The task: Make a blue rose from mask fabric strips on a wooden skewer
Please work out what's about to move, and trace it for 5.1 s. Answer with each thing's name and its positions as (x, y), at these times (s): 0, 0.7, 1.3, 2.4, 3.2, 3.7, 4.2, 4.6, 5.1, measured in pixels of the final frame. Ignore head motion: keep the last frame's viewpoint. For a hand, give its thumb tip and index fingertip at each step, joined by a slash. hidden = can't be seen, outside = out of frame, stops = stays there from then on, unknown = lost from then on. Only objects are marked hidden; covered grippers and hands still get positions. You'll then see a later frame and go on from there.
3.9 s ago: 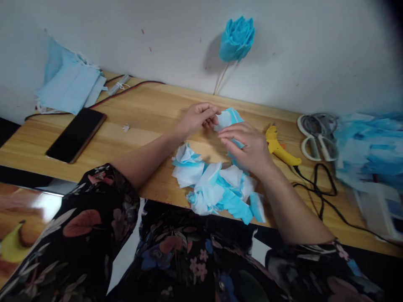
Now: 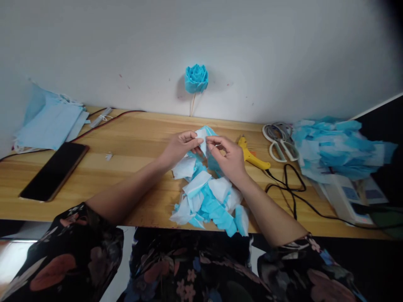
stack of blue and white mask fabric squares: (203, 143) (205, 145) (206, 148) (239, 126) (205, 143) (205, 141) (202, 143) (202, 140) (199, 152)
left hand: (208, 141)/(199, 144) (207, 143)/(202, 146) (207, 147)/(204, 149) (203, 145)/(201, 147) (210, 148)/(205, 125) (204, 140)/(201, 125) (202, 137)/(202, 129) (199, 137)/(200, 129) (191, 145)/(199, 145)
right hand: (210, 145)/(204, 141) (214, 141)/(207, 142) (211, 145)/(204, 145) (241, 126)/(239, 135) (214, 142)/(210, 133) (217, 139)/(214, 128) (213, 142)/(210, 144) (215, 142)/(209, 139) (208, 155)/(202, 155)

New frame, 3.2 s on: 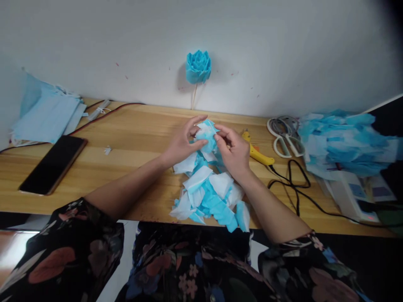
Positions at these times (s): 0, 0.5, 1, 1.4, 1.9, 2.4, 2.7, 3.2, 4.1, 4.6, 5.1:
stack of blue and white mask fabric squares: (207, 137) (207, 135) (203, 137) (203, 134) (200, 146) (202, 134) (200, 131) (204, 127) (205, 141) (207, 138) (243, 119)
left hand: (212, 142)/(207, 118) (205, 134)/(202, 118) (203, 130)/(203, 122) (200, 130)/(202, 122) (192, 140)/(200, 140) (192, 126)/(191, 128) (192, 124)/(189, 128) (197, 121)/(193, 131) (205, 133)/(201, 137) (202, 129)/(201, 132) (210, 157)/(214, 157)
right hand: (216, 136)/(212, 127) (219, 133)/(216, 121) (215, 136)/(211, 138) (217, 136)/(211, 133) (210, 149)/(203, 150) (211, 140)/(209, 130) (208, 144)/(204, 130) (216, 134)/(212, 129) (213, 137)/(212, 136) (215, 135)/(214, 126) (252, 113)/(247, 119)

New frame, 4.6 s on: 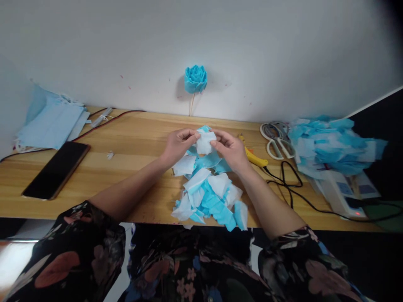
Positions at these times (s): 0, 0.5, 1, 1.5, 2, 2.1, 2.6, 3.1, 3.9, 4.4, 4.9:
stack of blue and white mask fabric squares: (205, 142) (238, 124) (237, 124) (233, 130) (219, 141) (216, 144) (213, 147) (216, 144) (222, 137) (219, 141) (219, 129)
left hand: (201, 134)/(200, 137) (208, 160)/(212, 160) (198, 138)/(202, 139) (200, 133)/(204, 133) (201, 128)/(204, 130) (203, 128)/(207, 129) (211, 130)/(216, 129) (215, 133)/(224, 124) (214, 136)/(224, 120) (226, 136)/(219, 134) (218, 126)/(214, 121)
right hand: (212, 139)/(212, 131) (246, 119)/(242, 124) (242, 119)/(239, 126) (237, 122)/(234, 126) (221, 132)/(220, 131) (217, 135)/(216, 136) (215, 138)/(215, 141) (218, 133)/(218, 136) (227, 127)/(227, 125) (222, 130)/(223, 124) (218, 134)/(222, 119)

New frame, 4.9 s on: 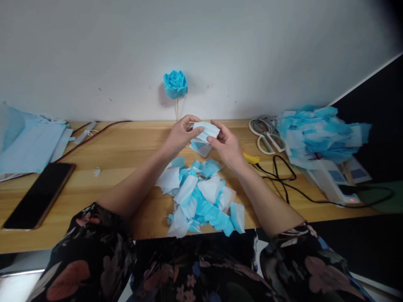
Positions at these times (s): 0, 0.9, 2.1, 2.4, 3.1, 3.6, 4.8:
stack of blue and white mask fabric squares: (205, 132) (170, 131) (172, 131) (177, 134) (174, 132) (182, 135) (180, 135)
blue mask fabric piece: (200, 147) (200, 147) (189, 146) (187, 152) (197, 144) (187, 153) hidden
left hand: (204, 129)/(200, 124) (169, 128)/(167, 127) (169, 129)/(170, 128) (174, 131)/(175, 132) (172, 129)/(168, 132) (178, 134)/(175, 136) (176, 130)/(173, 135)
right hand: (205, 137)/(208, 121) (204, 133)/(204, 135) (200, 140)/(199, 142) (197, 145)/(199, 146) (207, 138)/(202, 137) (197, 148)/(197, 148) (210, 132)/(207, 127)

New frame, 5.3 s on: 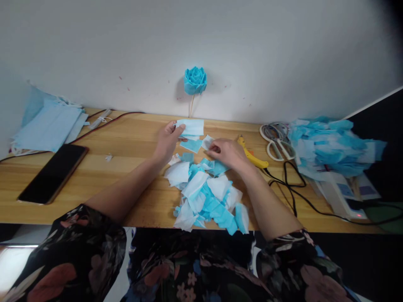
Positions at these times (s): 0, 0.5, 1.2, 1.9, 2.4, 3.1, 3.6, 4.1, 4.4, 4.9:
stack of blue and white mask fabric squares: (191, 128) (189, 127) (193, 129) (190, 126) (190, 129) (196, 133) (197, 135) (201, 136) (197, 134) (181, 120)
blue mask fabric square: (191, 145) (214, 134) (204, 149) (216, 135) (211, 138) (203, 135) (202, 136) hidden hidden hidden
white mask fabric square: (208, 143) hidden hidden (192, 139) stops
left hand: (188, 123)/(183, 129) (187, 123)/(183, 127) (190, 124)/(190, 127) (185, 122)/(184, 125) (187, 126)/(184, 129) (194, 131)/(192, 132) (199, 133)/(195, 133) (193, 125)/(196, 137) (196, 131)/(191, 132) (179, 118)/(175, 119)
right hand: (210, 149)/(211, 151) (223, 136)/(223, 139) (210, 146)/(210, 149) (223, 133)/(224, 136) (214, 134)/(218, 140) (211, 135)/(211, 134) (210, 136)/(209, 133) (202, 142)/(199, 134) (213, 135)/(209, 132) (210, 133)/(208, 128)

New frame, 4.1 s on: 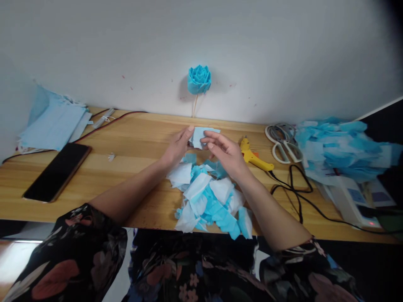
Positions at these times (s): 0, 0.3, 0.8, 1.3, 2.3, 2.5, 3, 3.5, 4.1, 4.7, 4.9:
stack of blue and white mask fabric squares: (204, 137) (200, 135) (184, 120) (174, 117) (198, 132) (201, 135) (204, 138) (202, 136) (204, 139) (207, 149) (208, 150)
left hand: (196, 126)/(199, 138) (199, 132)/(194, 132) (182, 118)/(178, 119) (171, 115)/(169, 116) (198, 130)/(195, 129) (202, 134)/(199, 132) (200, 131)/(202, 134) (201, 135)/(196, 131) (199, 132)/(195, 122) (193, 132)/(190, 124) (195, 133)/(192, 125)
right hand: (205, 143)/(202, 134) (216, 136)/(213, 132) (213, 134)/(212, 128) (200, 137)/(206, 142) (206, 133)/(208, 118) (209, 132)/(211, 119) (210, 133)/(209, 121) (201, 138)/(209, 114) (208, 139)/(207, 124) (212, 151)/(209, 134) (218, 150)/(213, 135)

